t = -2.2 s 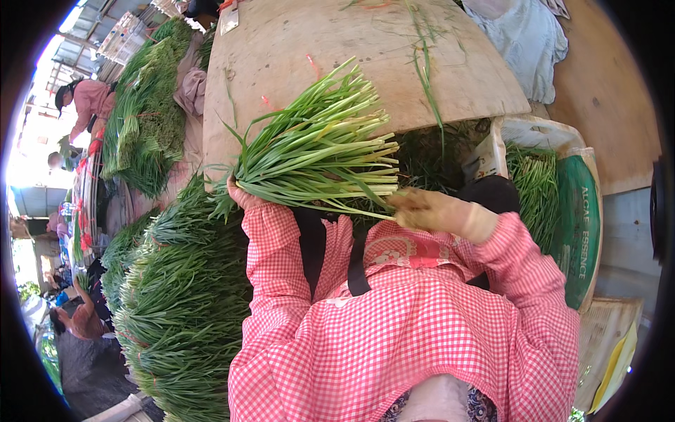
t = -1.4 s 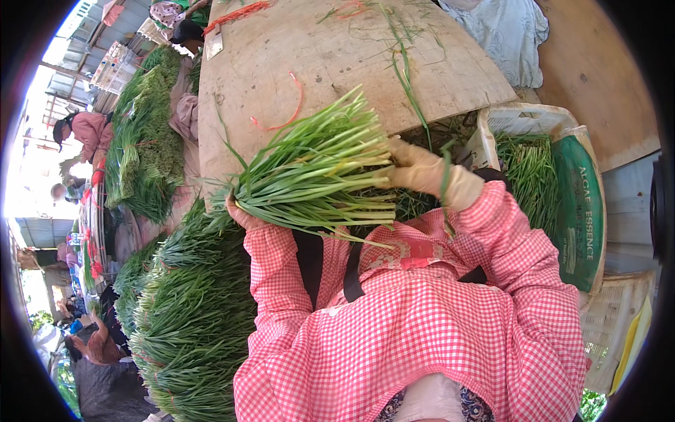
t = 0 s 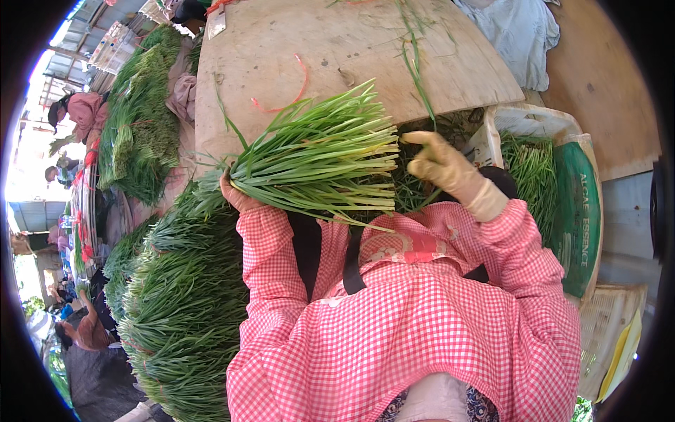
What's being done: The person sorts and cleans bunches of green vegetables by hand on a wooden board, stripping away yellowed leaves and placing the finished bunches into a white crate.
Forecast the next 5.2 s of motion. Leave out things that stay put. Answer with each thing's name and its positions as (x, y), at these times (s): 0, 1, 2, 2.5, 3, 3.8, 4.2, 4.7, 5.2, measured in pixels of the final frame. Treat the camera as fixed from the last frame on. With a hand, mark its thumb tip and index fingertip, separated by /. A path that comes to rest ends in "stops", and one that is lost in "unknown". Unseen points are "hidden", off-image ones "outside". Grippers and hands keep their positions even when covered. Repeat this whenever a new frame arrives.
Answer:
left hand: (225, 171)/(236, 154) (241, 162)/(251, 150) (227, 173)/(235, 163) (229, 174)/(238, 163) (233, 169)/(243, 158) (230, 176)/(239, 166) (234, 174)/(242, 165) (238, 174)/(246, 166) (227, 179)/(233, 172)
right hand: (415, 166)/(406, 143) (360, 188)/(365, 179) (369, 160)/(374, 154) (433, 124)/(428, 131) (346, 200)/(346, 196) (370, 176)/(380, 171) (369, 177)/(368, 169) (369, 175)/(373, 169) (445, 128)/(445, 119)

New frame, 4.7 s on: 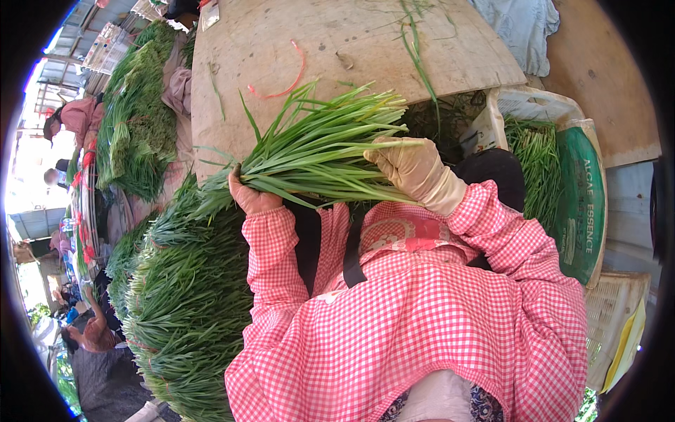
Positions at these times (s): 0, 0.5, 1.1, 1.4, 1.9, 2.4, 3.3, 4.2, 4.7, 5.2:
bunch of green garlic chives: (313, 151) (309, 157) (316, 160) (306, 162) (273, 160) (260, 178) (254, 163) (379, 79) (373, 72) (371, 72)
left hand: (235, 165)/(243, 156) (223, 171)/(229, 163) (227, 167)/(234, 158) (215, 167)/(222, 155) (171, 170)/(175, 155) (158, 170)/(160, 141) (161, 159)/(164, 135) (301, 125)/(301, 122) (386, 139)/(385, 131) (369, 139)/(384, 138)
right hand: (369, 159)/(373, 152) (446, 110)/(445, 100) (427, 104)/(415, 114) (402, 109)/(405, 99) (457, 143)/(456, 140) (347, 178)/(327, 124) (361, 77)/(360, 64) (442, 132)/(444, 127) (377, 137)/(395, 132) (423, 109)/(424, 110)

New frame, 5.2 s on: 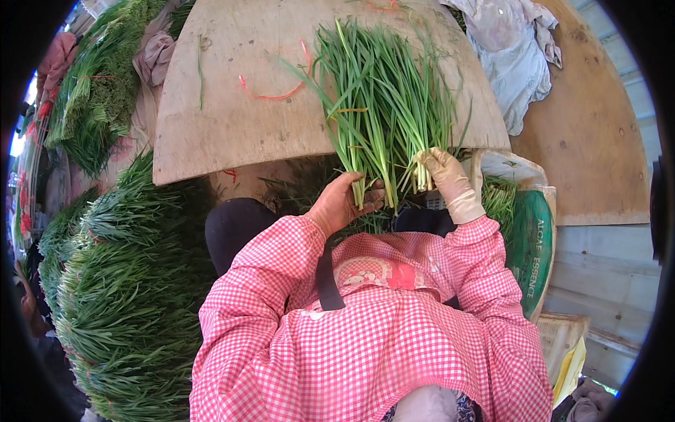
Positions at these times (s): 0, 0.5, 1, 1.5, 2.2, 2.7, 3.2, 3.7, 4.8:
bunch of green garlic chives: (380, 103) (380, 104) (380, 108) (382, 117) (382, 117) (382, 117) (382, 117) (382, 117) (370, 102)
left hand: (359, 172)/(373, 174) (349, 171)/(365, 173) (344, 185)/(353, 188) (333, 210)/(337, 196) (384, 321)/(386, 315) (395, 325)/(399, 316) (395, 331)/(398, 319) (309, 253)/(295, 220) (348, 171)/(359, 177)
right hand: (421, 156)/(418, 155) (392, 179)/(390, 160) (359, 203)/(365, 205) (361, 204)/(362, 209) (364, 232)/(369, 221) (363, 231)/(364, 223) (364, 233)/(367, 223) (365, 219)/(366, 218) (385, 161)/(385, 156)

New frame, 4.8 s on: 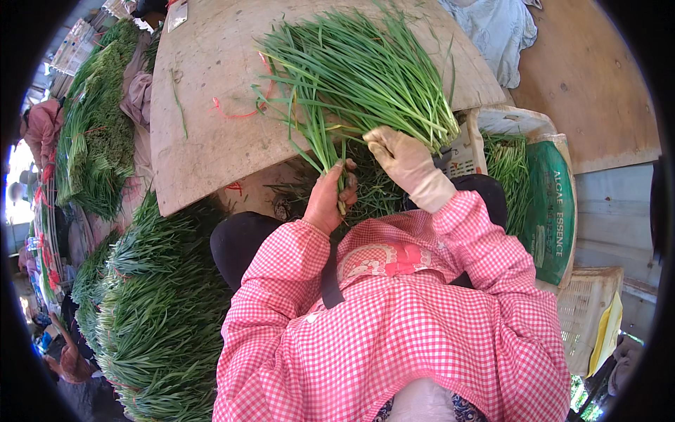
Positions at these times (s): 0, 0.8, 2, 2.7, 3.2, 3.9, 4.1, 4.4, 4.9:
bunch of green garlic chives: (343, 90) (342, 99) (342, 104) (334, 113) (334, 109) stops
left hand: (338, 163)/(351, 166) (355, 164)/(362, 165) (370, 166)/(367, 166) (366, 168)/(366, 173) (369, 168)/(364, 168) (364, 163)/(366, 161) (361, 161)/(368, 161) (366, 162)/(373, 158) (366, 166)/(373, 164)
right hand: (372, 145)/(372, 139) (421, 130)/(410, 144) (370, 195)/(378, 187) (403, 147)/(402, 155) (394, 140)/(412, 146) (397, 223)/(397, 222) (404, 214)/(407, 211) (419, 134)/(439, 127) (391, 166)/(397, 157)

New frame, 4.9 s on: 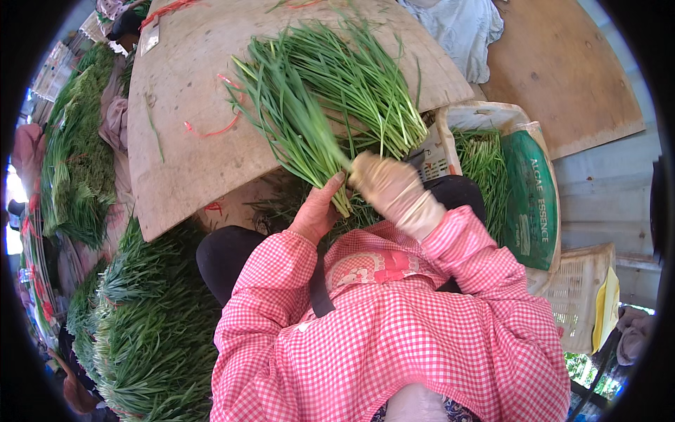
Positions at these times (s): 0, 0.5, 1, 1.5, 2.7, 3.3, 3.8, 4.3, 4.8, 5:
bunch of green garlic chives: (298, 121) (294, 125) (296, 126) (295, 113) (294, 107) (297, 111) (305, 115) (303, 126) stops
left hand: (338, 176)/(345, 173) (339, 177)/(345, 176) (339, 180)/(339, 177) (346, 179)/(344, 178) (359, 171)/(358, 170) (348, 173)/(349, 174) (338, 174)/(345, 173) stops
right hand: (361, 173)/(367, 163) (382, 143)/(383, 160) (348, 201)/(353, 196) (350, 216)/(353, 215) (399, 131)/(412, 97) (399, 127)/(411, 107) (358, 180)/(362, 151) (384, 194)/(392, 196) (354, 196)/(352, 199) (361, 185)/(357, 196)

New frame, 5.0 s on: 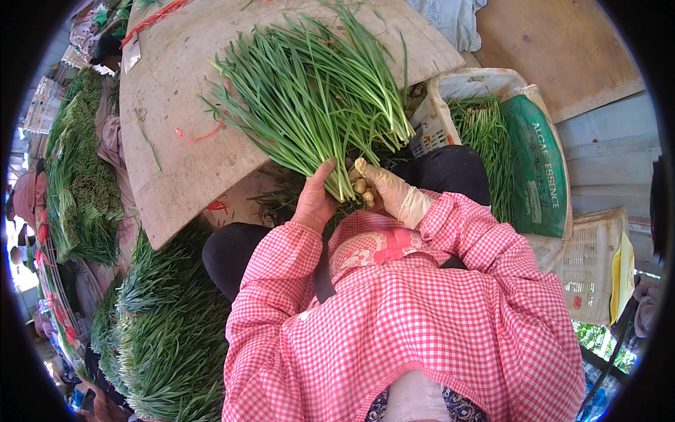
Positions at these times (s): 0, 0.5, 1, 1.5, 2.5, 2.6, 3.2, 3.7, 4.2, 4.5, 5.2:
bunch of green garlic chives: (292, 111) (291, 112) (286, 112) (283, 100) (285, 100) (285, 100) (285, 105) stops
left hand: (330, 160)/(338, 157) (327, 158)/(330, 157) (320, 158)/(329, 159) (315, 154)/(324, 156) (326, 153)/(329, 146) (328, 154)/(330, 146) (320, 153)/(322, 154) (330, 166)/(340, 161) (336, 165)/(335, 157) stops
right hand: (356, 166)/(354, 178) (347, 170)/(348, 178) (373, 169)/(389, 163) (394, 79)/(384, 100) (330, 178)/(346, 175) (326, 183)/(343, 179) (360, 184)/(368, 175) (338, 189)/(343, 201) (337, 162)/(350, 144) (381, 160)/(371, 162) (358, 161)/(361, 180)

